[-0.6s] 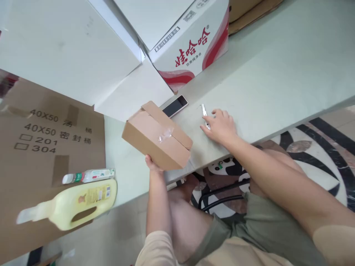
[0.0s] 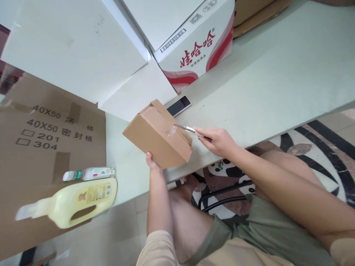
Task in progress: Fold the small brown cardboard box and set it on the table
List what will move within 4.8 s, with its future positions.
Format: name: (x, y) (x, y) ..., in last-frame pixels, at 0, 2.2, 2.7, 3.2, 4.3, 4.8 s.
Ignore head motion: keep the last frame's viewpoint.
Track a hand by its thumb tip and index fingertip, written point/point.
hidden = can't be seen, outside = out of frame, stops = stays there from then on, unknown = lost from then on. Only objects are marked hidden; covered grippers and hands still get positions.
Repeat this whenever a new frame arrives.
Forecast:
small taped brown cardboard box: (158, 135) (174, 144) (177, 142) (180, 141) outside (250, 15)
white utility knife: (192, 132) (214, 116) stops
right hand: (200, 138)/(191, 130) (207, 134)/(208, 135) unknown

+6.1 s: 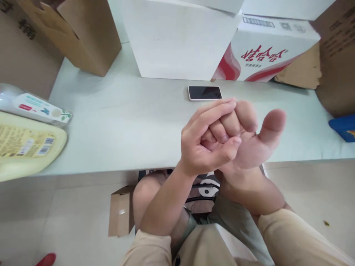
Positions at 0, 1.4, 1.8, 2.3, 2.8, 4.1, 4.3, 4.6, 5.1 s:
small brown cardboard box with flaps: (82, 33) (82, 33) (82, 33) (82, 33) (82, 33) (82, 33) (76, 27) (76, 25) (176, 121)
left hand: (243, 142)/(245, 105) (111, 111)/(135, 113) (19, 129)/(58, 136) (10, 129)/(46, 134) (137, 132)/(126, 125) (54, 126)/(64, 137) (53, 125)/(62, 134) (50, 125)/(61, 135) (109, 121)/(114, 103)
right hand: (289, 99)/(248, 134) (168, 97)/(188, 122) (96, 72)/(111, 87) (17, 14)/(42, 23) (132, 131)/(161, 112) (86, 67)/(74, 54) (71, 56)/(47, 39) (74, 54)/(67, 53) (214, 120)/(214, 123)

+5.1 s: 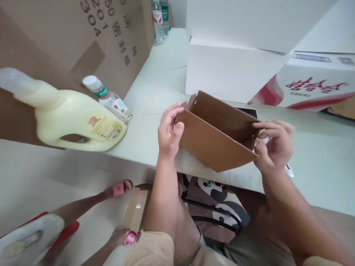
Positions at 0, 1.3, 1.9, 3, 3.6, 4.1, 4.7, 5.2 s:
small brown cardboard box with flaps: (217, 133) (259, 123) (259, 123) (259, 123) (257, 136) (235, 147) (235, 147) (228, 144)
left hand: (181, 124)/(181, 112) (291, 169)/(265, 157) (266, 148)/(250, 146) (277, 172)/(294, 160) (260, 157)/(263, 141) (210, 131)/(199, 115) (208, 126)/(208, 123) (211, 124)/(211, 120)
right hand: (258, 139)/(257, 142) (335, 172)/(330, 164) (348, 173)/(326, 164) (342, 166)/(319, 157) (264, 148)/(290, 129) (259, 148)/(254, 141) (276, 151)/(270, 146) (343, 171)/(342, 167)

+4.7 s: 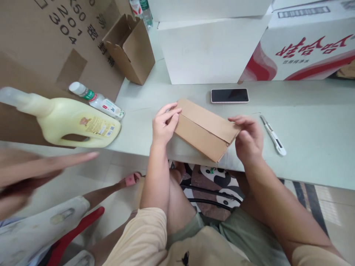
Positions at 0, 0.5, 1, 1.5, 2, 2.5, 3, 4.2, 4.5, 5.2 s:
small brown cardboard box with flaps: (205, 131) (205, 129) (207, 119) (210, 120) (202, 120) (202, 117) (202, 116) (213, 112) (220, 110) (218, 111)
left hand: (178, 114)/(181, 111) (182, 112)/(185, 108) (234, 153)/(237, 143) (223, 142)/(232, 127) (206, 128)/(208, 123) (203, 124)/(200, 115) (203, 126)/(199, 117) unknown
right hand: (240, 129)/(238, 126) (279, 141)/(293, 137) (271, 149)/(281, 141) (275, 138)/(280, 135) (245, 126)/(255, 113) (273, 134)/(300, 122) (279, 139)/(301, 127) (258, 160)/(268, 143) (244, 168)/(256, 146) (238, 170)/(254, 151)

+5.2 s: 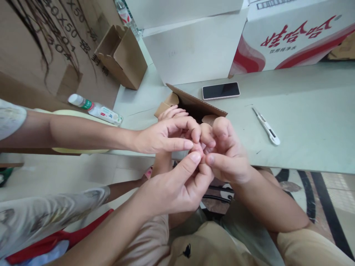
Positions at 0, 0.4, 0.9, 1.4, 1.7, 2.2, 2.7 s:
left hand: (207, 150)/(206, 153) (207, 155)/(208, 158) (201, 153)/(211, 161) (188, 166)/(205, 152) (188, 168)/(203, 154) (189, 165)/(205, 152) (186, 163)/(203, 150)
right hand: (204, 161)/(222, 143) (202, 161)/(221, 145) (201, 163)/(221, 148) (197, 163)/(218, 149) stops

